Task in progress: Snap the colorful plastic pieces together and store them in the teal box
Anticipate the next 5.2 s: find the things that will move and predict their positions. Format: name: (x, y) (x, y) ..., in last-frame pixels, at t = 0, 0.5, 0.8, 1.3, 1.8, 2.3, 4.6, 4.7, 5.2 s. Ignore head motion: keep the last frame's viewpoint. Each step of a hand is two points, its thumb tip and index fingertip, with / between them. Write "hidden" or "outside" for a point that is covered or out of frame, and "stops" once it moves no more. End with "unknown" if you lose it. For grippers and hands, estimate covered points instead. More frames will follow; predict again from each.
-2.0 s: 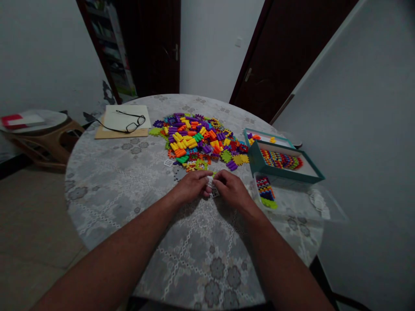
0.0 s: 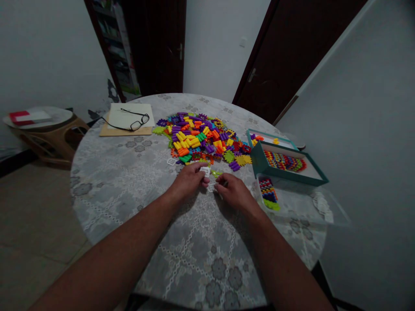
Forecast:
stack of white square frame pieces: (205, 174) (205, 173) (205, 173) (206, 173) (205, 173) (205, 173) (222, 178) (254, 179) (341, 208)
right hand: (216, 187)/(216, 185) (214, 192)/(214, 188) (214, 191)/(216, 189) (219, 184)/(217, 182) (215, 190)/(215, 188) (215, 191)/(215, 186) (226, 186)/(222, 178) (253, 184)/(246, 178) (343, 214)/(333, 210)

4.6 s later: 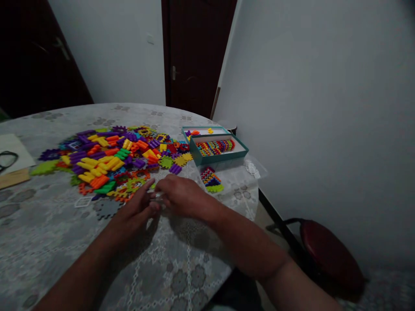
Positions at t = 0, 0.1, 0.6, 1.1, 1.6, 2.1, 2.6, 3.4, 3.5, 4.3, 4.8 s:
stack of white square frame pieces: (154, 195) (184, 181) (258, 168) (258, 169) (255, 175) stops
lime green toothed frame piece: (160, 187) (160, 187) (160, 187) (160, 187) (160, 187) (160, 187) (160, 190) (168, 181) stops
right hand: (166, 199)/(158, 193) (189, 184)/(180, 183) (263, 171)/(257, 171) (264, 171)/(257, 169) (261, 172)/(255, 173) (204, 206)/(196, 208) (160, 195)/(160, 189) (164, 182)/(170, 179) (163, 182)/(169, 180) (163, 183)/(170, 185) (163, 183)/(170, 185)

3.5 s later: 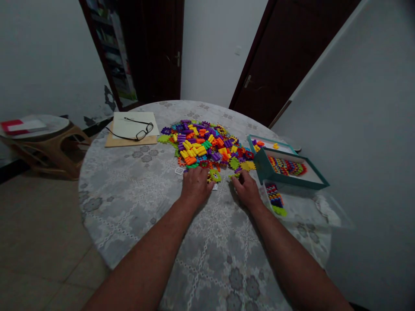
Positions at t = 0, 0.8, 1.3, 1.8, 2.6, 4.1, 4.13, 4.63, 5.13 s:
lime green toothed frame piece: (233, 177) (231, 177) (232, 177) (232, 176) (228, 179) (221, 179) stops
lime green toothed frame piece: (214, 175) (214, 175) (214, 175) (214, 175) (227, 181) (228, 185) (228, 185) (225, 181) (221, 177)
left hand: (211, 182)/(209, 173) (214, 185)/(210, 177) (214, 185)/(210, 180) (213, 184)/(213, 177) (215, 175)/(214, 172) (221, 181)/(224, 177) (221, 181)/(224, 177) (205, 169)/(200, 164) (200, 163)/(195, 160)
right hand: (233, 178)/(236, 178) (232, 178)/(236, 182) (231, 178)/(235, 182) (232, 178)/(232, 172) (232, 178)/(229, 175) (224, 179)/(221, 176) (224, 179)/(221, 176) (225, 181)/(222, 180) (224, 188)/(221, 182)

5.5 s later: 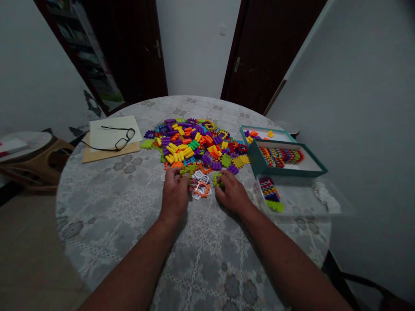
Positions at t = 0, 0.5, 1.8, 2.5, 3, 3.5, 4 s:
lime green toothed frame piece: (217, 179) (215, 178) (215, 175) (211, 178) (212, 179) (218, 186) (285, 198)
right hand: (219, 187)/(217, 183) (213, 184)/(215, 178) (216, 184)/(214, 175) (212, 188)/(213, 174) (216, 185)/(210, 174) (220, 191)/(219, 190) (293, 199)/(290, 198)

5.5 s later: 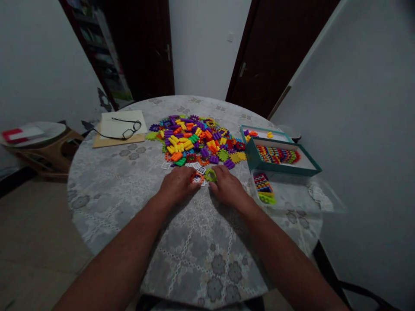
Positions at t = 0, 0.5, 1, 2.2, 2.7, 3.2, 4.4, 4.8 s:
lime green toothed frame piece: (210, 175) (215, 176) (210, 178) (206, 183) stops
red toothed frame piece: hidden hidden hidden hidden hidden (206, 166) hidden (197, 158)
left hand: (198, 184)/(197, 176) (200, 179)/(201, 179) (201, 171)/(200, 178) (204, 184)/(204, 185) (199, 185)/(202, 186) stops
right hand: (212, 184)/(209, 172) (216, 178)/(211, 170) (215, 175)/(210, 172) (208, 182)/(203, 177) (209, 170)/(203, 165) (217, 165)/(214, 167) (203, 160)/(198, 157) (201, 158)/(197, 158)

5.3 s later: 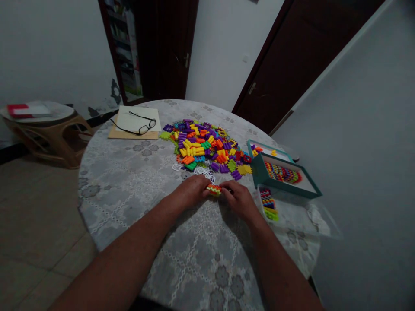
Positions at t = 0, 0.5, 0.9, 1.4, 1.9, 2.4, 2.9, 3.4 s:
right hand: (223, 190)/(218, 190) (222, 179)/(216, 175) (219, 173)/(216, 165) (219, 175)/(216, 165) (220, 173)/(218, 173) (224, 190)/(217, 182) (214, 195)/(210, 188) (216, 196)/(214, 187)

